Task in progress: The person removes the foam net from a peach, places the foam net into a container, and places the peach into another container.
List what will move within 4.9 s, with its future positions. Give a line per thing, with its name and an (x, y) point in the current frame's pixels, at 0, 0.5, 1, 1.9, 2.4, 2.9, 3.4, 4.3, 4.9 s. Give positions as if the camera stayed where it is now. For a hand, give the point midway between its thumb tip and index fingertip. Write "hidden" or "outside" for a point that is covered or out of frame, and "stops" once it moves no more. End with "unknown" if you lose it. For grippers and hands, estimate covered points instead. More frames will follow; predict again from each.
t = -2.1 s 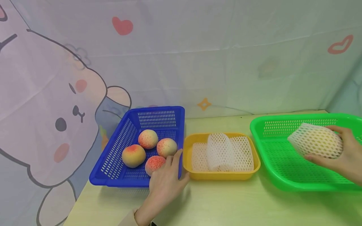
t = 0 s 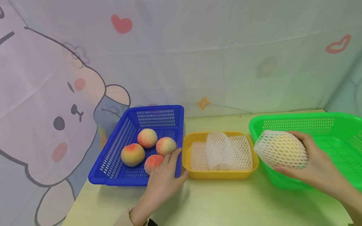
yellow peach: (287, 151) (277, 149) (270, 149) (248, 152) (236, 161) (227, 164) (224, 164) (214, 168) (210, 166)
white foam net: (281, 150) (272, 149) (265, 149) (244, 152) (232, 162) (226, 166) (224, 166) (220, 171) (218, 168)
left hand: (183, 156) (182, 154) (182, 152) (190, 150) (198, 156) (204, 161) (206, 163) (209, 169) (204, 165)
right hand: (275, 147) (265, 146) (256, 146) (238, 150) (228, 159) (222, 162) (222, 164) (220, 169) (221, 164)

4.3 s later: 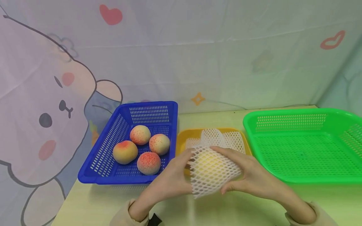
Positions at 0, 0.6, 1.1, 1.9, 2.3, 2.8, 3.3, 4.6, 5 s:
yellow peach: (208, 166) (204, 164) (199, 159) (193, 154) (191, 152) (183, 152) (164, 151) (136, 153) (124, 154)
white foam net: (213, 169) (212, 165) (209, 160) (216, 155) (220, 151) (225, 149) (220, 138) (195, 130) (194, 138)
left hand: (203, 167) (198, 163) (192, 158) (190, 152) (190, 151) (180, 149) (164, 148) (138, 150) (126, 151)
right hand: (214, 167) (215, 161) (224, 159) (231, 152) (234, 146) (236, 141) (231, 138) (196, 139) (190, 148)

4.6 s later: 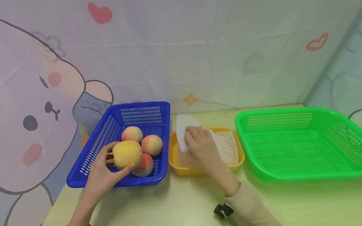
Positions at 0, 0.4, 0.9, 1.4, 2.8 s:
yellow peach: (127, 154) (115, 156) (113, 159) (117, 164) hidden
white foam net: (188, 130) (187, 138) (185, 142) stops
left hand: (129, 151) (117, 152) (117, 154) (120, 157) unknown
right hand: (188, 139) (183, 148) (175, 151) (174, 153) unknown

